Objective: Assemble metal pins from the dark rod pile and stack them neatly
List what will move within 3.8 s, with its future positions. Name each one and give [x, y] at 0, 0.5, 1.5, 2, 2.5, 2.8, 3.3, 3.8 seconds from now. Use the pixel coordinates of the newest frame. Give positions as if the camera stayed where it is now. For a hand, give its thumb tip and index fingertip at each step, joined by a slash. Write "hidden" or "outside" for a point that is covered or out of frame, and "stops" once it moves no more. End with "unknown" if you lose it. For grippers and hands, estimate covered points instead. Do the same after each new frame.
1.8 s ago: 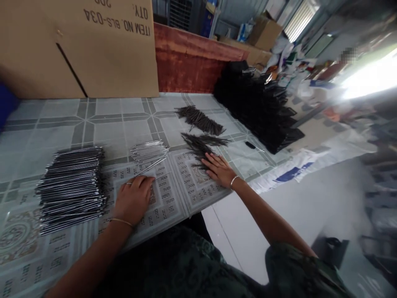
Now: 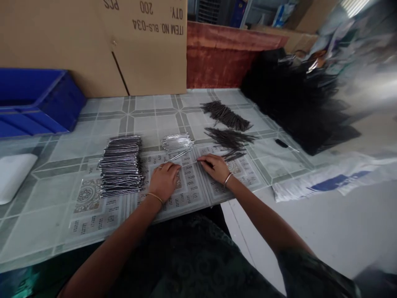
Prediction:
thin dark rod: [203, 161] [204, 162] [195, 167] [135, 169] hidden hidden hidden hidden
silver metal pin: [185, 165] [186, 165] [185, 167] [123, 170] hidden hidden hidden hidden
left hand: [177, 171]/[181, 168] [178, 171]/[181, 168] [179, 172]/[183, 167] [112, 176]/[104, 160] [83, 181]/[89, 166] [91, 177]/[93, 164] [85, 170]/[93, 159] [76, 175]/[79, 162]
right hand: [202, 163]/[197, 161] [203, 163]/[197, 162] [194, 168]/[190, 167] [136, 170]/[132, 171] [112, 189]/[105, 168] [110, 192]/[104, 167] [112, 188]/[109, 163] [128, 179]/[125, 164]

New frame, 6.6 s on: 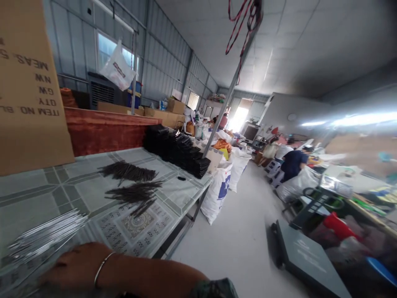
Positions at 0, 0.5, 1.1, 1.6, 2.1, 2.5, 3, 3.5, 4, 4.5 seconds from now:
thin dark rod: hidden hidden hidden hidden hidden [130, 209] [105, 241] [99, 243] stops
right hand: [53, 282]/outside [132, 223]/[119, 223] [138, 212]/[138, 209] [135, 211]/[134, 210] [132, 214]/[133, 214] [130, 210]/[129, 209] [97, 247]/[91, 248] [90, 250]/[83, 252] stops

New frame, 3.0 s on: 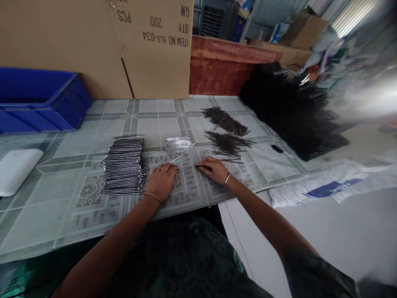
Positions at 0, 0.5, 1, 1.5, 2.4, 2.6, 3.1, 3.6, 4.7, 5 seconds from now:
thin dark rod: [204, 166] [201, 166] [200, 167] [201, 166] [129, 163] hidden hidden hidden hidden hidden
silver metal pin: [183, 168] [185, 167] [185, 168] [185, 168] [117, 163] hidden hidden hidden hidden hidden
thin dark rod: hidden hidden hidden hidden hidden hidden hidden hidden [231, 143] [210, 165]
silver metal pin: [179, 157] [179, 157] [179, 157] [179, 157] [179, 157] [179, 157] [179, 162] [178, 168] [188, 168] [191, 167]
left hand: [176, 172]/[178, 169] [177, 172]/[178, 169] [177, 173]/[179, 169] [177, 173]/[179, 170] [107, 169]/[103, 158] [106, 172]/[99, 161] [133, 175]/[113, 160] [172, 178]/[175, 166] [182, 174]/[185, 171] [181, 174]/[184, 171]
right hand: [200, 167]/[196, 165] [196, 167]/[192, 165] [195, 168]/[191, 166] [196, 167]/[192, 165] [133, 165]/[127, 164] [116, 175]/[112, 172] [179, 165]/[177, 164] [185, 174]/[180, 168] [228, 146]/[224, 144] [206, 165]/[202, 164]

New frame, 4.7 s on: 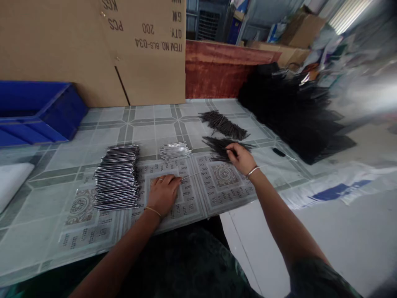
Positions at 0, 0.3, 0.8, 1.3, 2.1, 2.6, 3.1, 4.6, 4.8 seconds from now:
thin dark rod: [228, 149] [208, 174] [209, 173] [209, 173] [207, 176] [164, 177] hidden hidden hidden
silver metal pin: [185, 176] [188, 176] [189, 176] [189, 176] [188, 177] [154, 179] hidden hidden hidden
thin dark rod: hidden hidden hidden hidden hidden hidden hidden [228, 150] [227, 140]
silver metal pin: hidden hidden hidden hidden hidden hidden hidden [175, 161] [180, 175]
left hand: [178, 184]/[181, 180] [177, 184]/[180, 180] [177, 184]/[180, 180] [177, 184]/[180, 180] [178, 184]/[180, 179] [154, 185]/[154, 173] [120, 195]/[100, 181] [167, 172]/[170, 166] [170, 183]/[172, 178]
right hand: [225, 153]/[221, 150] [203, 173]/[199, 172] [204, 174]/[200, 172] [204, 174]/[200, 173] [202, 176]/[198, 174] [158, 179]/[158, 178] [129, 179]/[126, 177] [225, 151]/[222, 148] [224, 142]/[225, 140]

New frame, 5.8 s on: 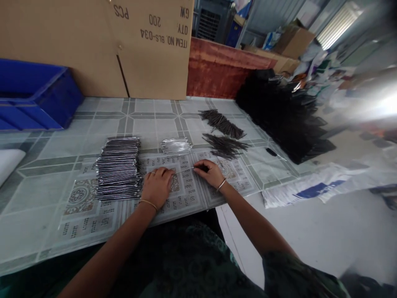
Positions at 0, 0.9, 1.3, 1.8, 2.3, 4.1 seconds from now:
thin dark rod: [201, 168] [174, 174] hidden hidden hidden hidden
silver metal pin: [182, 170] [165, 174] hidden hidden hidden hidden
thin dark rod: hidden hidden hidden [216, 154] [211, 150] [182, 168]
silver metal pin: hidden hidden hidden hidden [185, 153] [173, 167]
left hand: [172, 176]/[174, 174] [167, 176]/[166, 168] [109, 185]/[101, 168] [162, 177]/[166, 166] [175, 158]/[176, 158] [170, 162]/[161, 149]
right hand: [194, 169]/[194, 166] [171, 179]/[170, 177] [108, 181]/[107, 179] [218, 156]/[216, 154] [211, 153]/[206, 150] [175, 172]/[176, 169]

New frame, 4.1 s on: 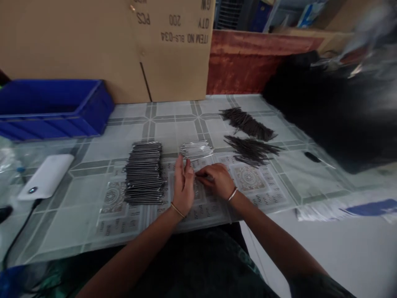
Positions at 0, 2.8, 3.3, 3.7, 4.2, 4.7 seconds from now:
thin dark rod: hidden [240, 165] [235, 167] [244, 156] [236, 167] [238, 168]
right hand: [196, 179]/[196, 176] [245, 170]/[242, 163] [241, 172]/[238, 172] [244, 161]/[241, 155] [235, 168]/[233, 161] [238, 171]/[232, 165]

